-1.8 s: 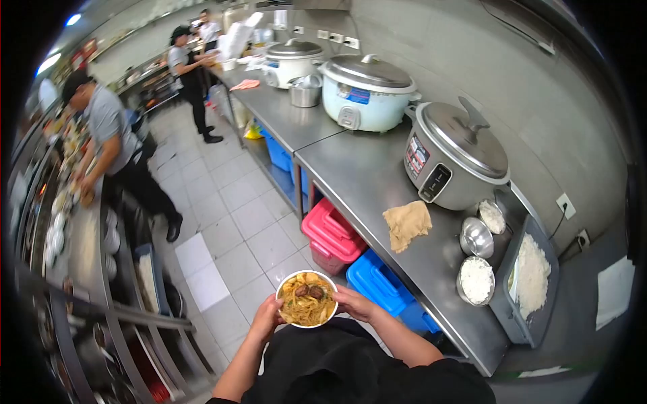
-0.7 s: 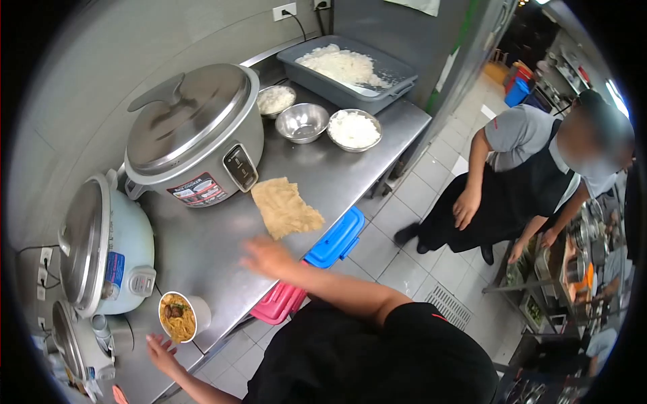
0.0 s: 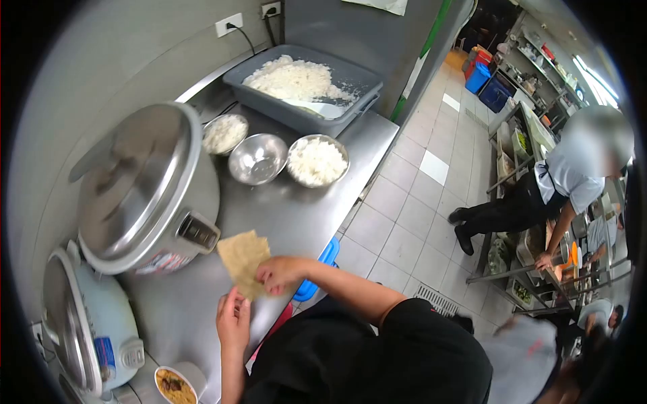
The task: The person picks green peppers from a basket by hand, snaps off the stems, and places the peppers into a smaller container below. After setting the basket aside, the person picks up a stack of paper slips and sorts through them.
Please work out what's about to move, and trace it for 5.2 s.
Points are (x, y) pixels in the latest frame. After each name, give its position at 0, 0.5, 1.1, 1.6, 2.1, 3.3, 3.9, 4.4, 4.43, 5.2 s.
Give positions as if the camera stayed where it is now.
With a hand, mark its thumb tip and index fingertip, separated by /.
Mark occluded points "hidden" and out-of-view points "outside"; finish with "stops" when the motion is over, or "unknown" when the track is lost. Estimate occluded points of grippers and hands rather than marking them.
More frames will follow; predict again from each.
left hand: (249, 301)/(238, 287) (235, 269)/(230, 259) (407, 163)/(406, 164) (404, 170)/(403, 172) (449, 105)/(447, 107) (494, 103)/(493, 104) (544, 127)/(541, 129) stops
right hand: (266, 287)/(260, 284) (331, 218)/(314, 218) (431, 169)/(421, 168) (479, 141)/(474, 140) (496, 133)/(493, 134) (540, 140)/(541, 143) (544, 130)/(545, 134) (542, 126)/(544, 132) (543, 127)/(544, 132) (550, 133)/(550, 134)

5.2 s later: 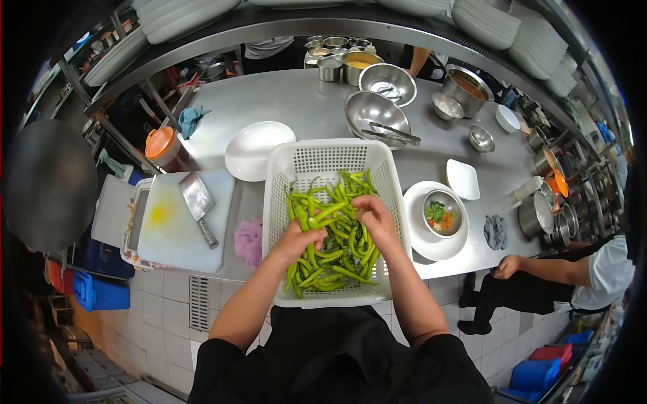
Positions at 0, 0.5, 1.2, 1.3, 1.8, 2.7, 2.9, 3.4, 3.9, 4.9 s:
bunch of green peppers: (311, 218) (317, 221) (318, 225) (318, 226) (310, 222) (327, 243) (327, 247) (329, 249) (252, 220) (302, 202)
left hand: (324, 230)/(325, 216) (330, 238)/(330, 227) (330, 238)/(327, 220) (329, 239)/(327, 220) (323, 228)/(324, 219) (330, 255)/(336, 242) (329, 259)/(330, 245) (329, 260)/(329, 245) (264, 221)/(261, 208) (316, 209)/(307, 189)
right hand: (357, 202)/(355, 199) (348, 206)/(344, 212) (345, 207)/(348, 217) (346, 206)/(349, 217) (333, 220)/(333, 225) (343, 212)/(339, 217) (333, 221)/(339, 218) (332, 219)/(330, 230) (296, 201)/(299, 194) (318, 174)/(318, 183)

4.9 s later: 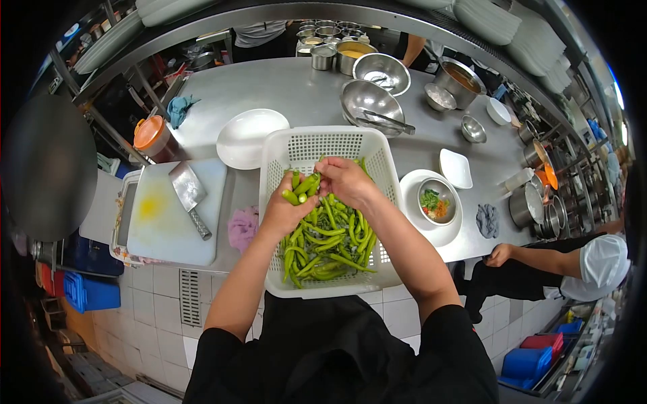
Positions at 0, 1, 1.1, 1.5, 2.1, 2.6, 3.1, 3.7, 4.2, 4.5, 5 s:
bunch of green peppers: (301, 189) (278, 188) (278, 190) (282, 189) (296, 193) (282, 190) (287, 192) (302, 197) (298, 199) (286, 192) (285, 192)
left hand: (316, 196)/(306, 176) (289, 187)/(288, 179) (287, 189)/(289, 183) (292, 190)/(299, 177) (315, 200)/(303, 177) (293, 193)/(288, 171) (301, 198)/(293, 176) (315, 206)/(306, 180) (310, 208)/(305, 179) (298, 194)/(287, 170) (298, 195)/(285, 172)
right hand: (318, 160)/(318, 169) (318, 169)/(320, 171) (327, 173)/(333, 171) (331, 176)/(338, 172) (311, 186)/(316, 188) (342, 192)/(343, 188) (319, 171)/(324, 169) (315, 182)/(317, 184) (325, 174)/(323, 177) (350, 170)/(357, 164) (336, 174)/(339, 174)

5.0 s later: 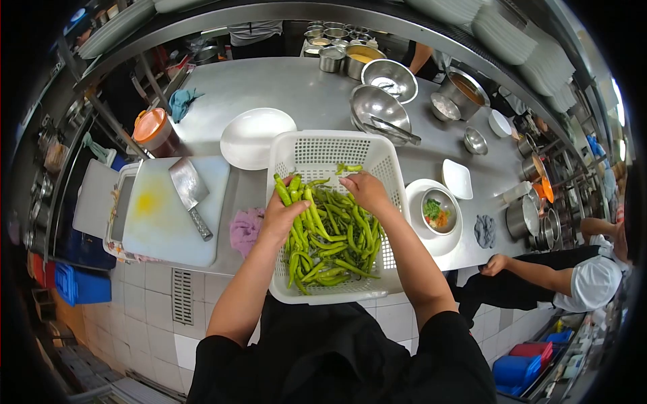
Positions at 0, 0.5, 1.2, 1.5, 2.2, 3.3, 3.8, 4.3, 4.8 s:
left hand: (307, 200)/(294, 176) (305, 199)/(293, 176) (320, 211)/(310, 180) (316, 208)/(306, 177) (303, 194)/(293, 173) (312, 210)/(313, 187) (299, 195)/(297, 179) (303, 196)/(308, 185) (311, 202)/(311, 190)
right hand: (345, 181)/(346, 180) (336, 172)/(338, 171) (315, 190)/(324, 195) (328, 183)/(327, 187) (335, 208)/(327, 205) (328, 227)/(332, 227) (328, 192)/(331, 187) (329, 224)/(327, 218) (329, 226)/(325, 217)

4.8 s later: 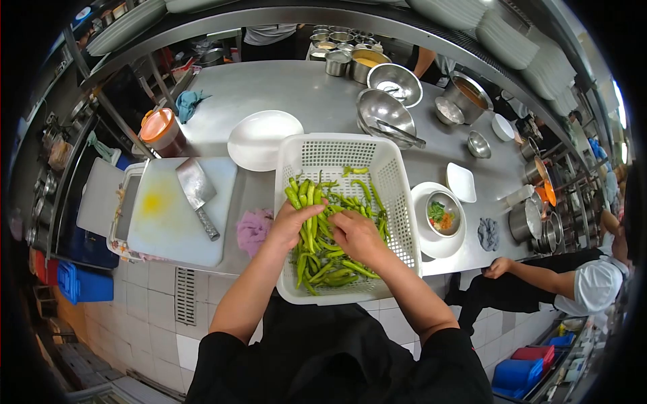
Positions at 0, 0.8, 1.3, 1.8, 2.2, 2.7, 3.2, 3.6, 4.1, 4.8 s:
smaller white container of green peppers: hidden hidden (328, 298) (327, 283) (336, 304) (344, 315) (346, 315) (344, 311) (336, 299) hidden
bunch of green peppers: (305, 200) (318, 230) (249, 353) (257, 390) (279, 358) (336, 284) hidden hidden hidden hidden
left hand: (320, 203)/(320, 191) (342, 239)/(326, 203) (253, 347)/(239, 334) (260, 385)/(253, 379) (285, 354)/(278, 344) (345, 290)/(329, 278) (320, 273)/(309, 261) (307, 309)/(296, 295) (257, 362)/(258, 365) (331, 243)/(329, 238)
right hand: (338, 227)/(333, 218) (357, 213)/(353, 208) (350, 323)/(346, 317) (335, 295)/(332, 294) (345, 336)/(342, 332) (348, 339)/(344, 335) (348, 339)/(343, 335) (339, 318)/(335, 315) (334, 335)/(326, 328) (356, 235)/(357, 220)

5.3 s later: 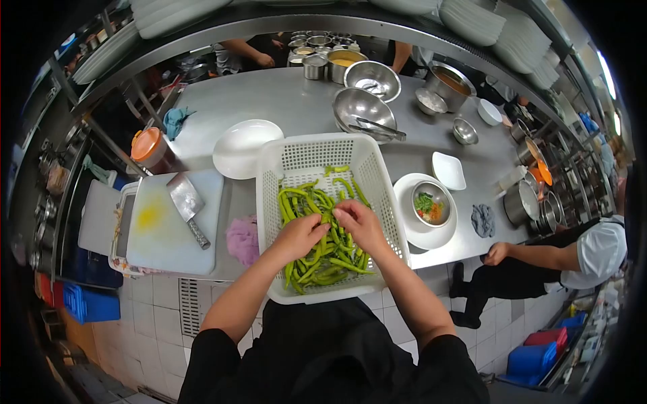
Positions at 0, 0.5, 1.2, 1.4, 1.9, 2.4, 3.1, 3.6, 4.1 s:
bunch of green peppers: (325, 219) (326, 224) (321, 213) (321, 211) (300, 210) (291, 210) (310, 220) (284, 212) (279, 212)
left hand: (327, 223)/(317, 226) (324, 226)/(329, 230) (322, 215)/(322, 222) (321, 215)/(321, 222) (315, 210)/(311, 214) (310, 208)/(309, 215) (320, 220)/(314, 213) (301, 204)/(300, 209) (297, 205)/(296, 204)
right hand: (336, 210)/(337, 206) (350, 204)/(348, 211) (329, 215)/(332, 216) (327, 218)/(331, 220) (358, 190)/(360, 186) (337, 198)/(343, 196) (321, 194)/(327, 201) (345, 206)/(352, 200) (330, 192)/(335, 189)

